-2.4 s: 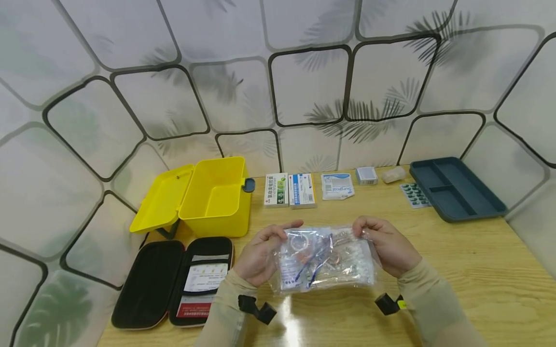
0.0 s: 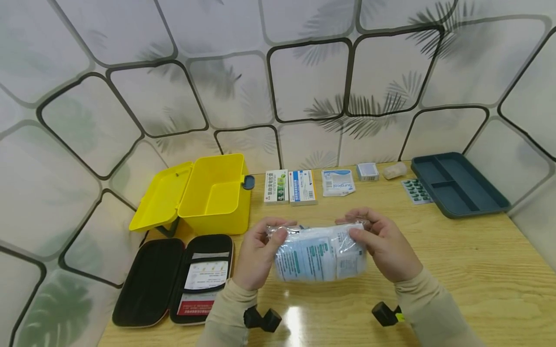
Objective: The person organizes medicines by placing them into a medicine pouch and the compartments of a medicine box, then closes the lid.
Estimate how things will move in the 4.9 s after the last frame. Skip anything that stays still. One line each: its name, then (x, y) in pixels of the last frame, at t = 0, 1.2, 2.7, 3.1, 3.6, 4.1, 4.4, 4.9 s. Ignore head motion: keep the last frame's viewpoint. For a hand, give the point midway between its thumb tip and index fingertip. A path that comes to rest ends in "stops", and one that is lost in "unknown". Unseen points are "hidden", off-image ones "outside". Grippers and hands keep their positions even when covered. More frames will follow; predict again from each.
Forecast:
clear plastic bag of medical supplies: (320, 254) (330, 267) (325, 275) (327, 260) (332, 254) (331, 249) (335, 260) (338, 269)
left hand: (289, 227) (287, 248) (310, 272) (292, 259) (293, 244) (292, 230) (298, 237) (303, 243)
right hand: (346, 222) (362, 233) (339, 254) (356, 232) (368, 215) (366, 212) (365, 230) (367, 240)

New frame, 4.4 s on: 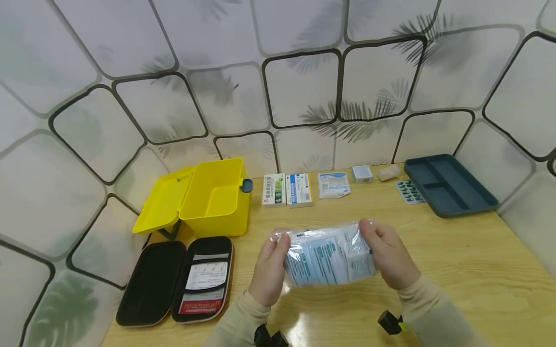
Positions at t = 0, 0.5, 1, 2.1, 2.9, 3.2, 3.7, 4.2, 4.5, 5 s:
clear plastic bag of medical supplies: (328, 255) (331, 265) (366, 258) (381, 251) (380, 249) (374, 248) (377, 239) (346, 248) (303, 244) (257, 243)
red zippered first-aid pouch with black lining: (178, 281) (178, 281) (179, 282) (233, 285) (307, 265) (328, 263) stops
left hand: (292, 234) (298, 241) (217, 252) (251, 301) (323, 285) (339, 280) (300, 281) (304, 269) (293, 242) (252, 236)
right hand: (356, 227) (358, 236) (390, 230) (409, 228) (409, 227) (404, 225) (408, 220) (372, 230) (327, 244) (301, 265)

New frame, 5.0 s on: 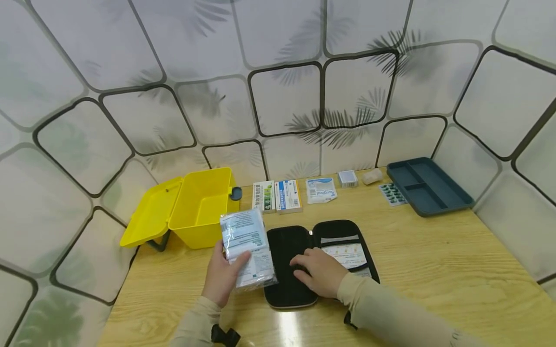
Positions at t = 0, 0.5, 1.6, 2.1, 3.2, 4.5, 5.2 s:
clear plastic bag of medical supplies: (248, 249) (255, 259) (274, 264) (279, 261) (292, 265) (283, 249) (305, 278)
red zippered first-aid pouch with black lining: (318, 263) (318, 263) (316, 263) (316, 263) (319, 264) (304, 277) (304, 278)
left hand: (243, 242) (249, 250) (269, 249) (275, 250) (288, 257) (262, 238) (281, 266)
right hand: (292, 268) (288, 281) (292, 280) (295, 282) (306, 277) (350, 269) (324, 257)

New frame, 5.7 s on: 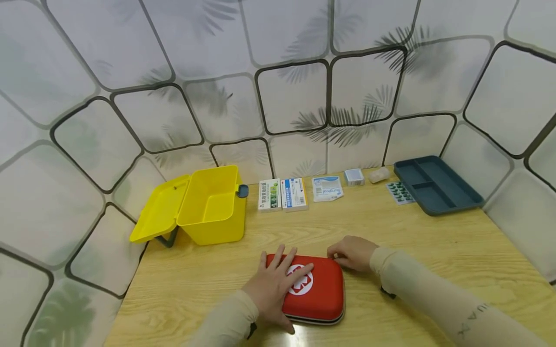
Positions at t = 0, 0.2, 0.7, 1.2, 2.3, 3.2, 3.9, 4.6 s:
red zippered first-aid pouch with black lining: (304, 286) (304, 281) (295, 253) (304, 250) (309, 283) (304, 259) (296, 259) (196, 179)
left hand: (305, 295) (307, 286) (302, 260) (308, 255) (315, 276) (311, 262) (297, 257) (198, 173)
right hand: (333, 262) (338, 257) (341, 264) (325, 274) (349, 263) (345, 278) (338, 274) (235, 229)

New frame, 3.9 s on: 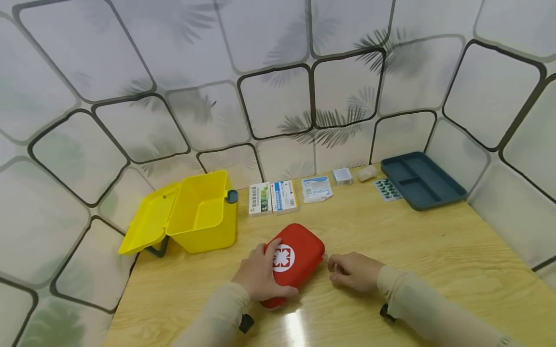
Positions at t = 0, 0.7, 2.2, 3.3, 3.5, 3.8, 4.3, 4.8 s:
red zippered first-aid pouch with black lining: (287, 262) (180, 190) (228, 273) (308, 276) (307, 273) (294, 278) (277, 280) (277, 280)
yellow medicine box with hinged lid: (202, 212) (206, 220) (229, 277) (310, 269) (309, 267) (299, 271) (295, 279) (294, 279)
left hand: (288, 260) (184, 180) (234, 264) (313, 276) (312, 276) (303, 283) (241, 214) (259, 222)
right hand: (329, 275) (225, 235) (259, 242) (348, 303) (348, 299) (341, 305) (340, 311) (343, 310)

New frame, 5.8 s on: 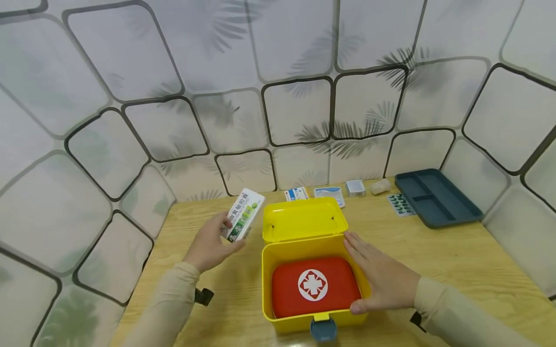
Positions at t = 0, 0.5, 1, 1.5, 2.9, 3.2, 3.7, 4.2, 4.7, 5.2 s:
yellow medicine box with hinged lid: (314, 280) (313, 279) (312, 277) (320, 279) (320, 279) (329, 281) (297, 280) (294, 277) stops
white and green medicine carton: (243, 215) (310, 282) (317, 291) (329, 297) (329, 297) (329, 297) (329, 297) (329, 297) (329, 297) hidden
white and blue medicine carton: (296, 195) (296, 195) (296, 195) (296, 195) (272, 207) (247, 214) (220, 219) (222, 210) (269, 224) (298, 272)
left hand: (241, 236) (296, 291) (301, 300) (286, 249) (263, 226) (239, 230) (221, 230) (220, 221) (257, 237) (284, 277)

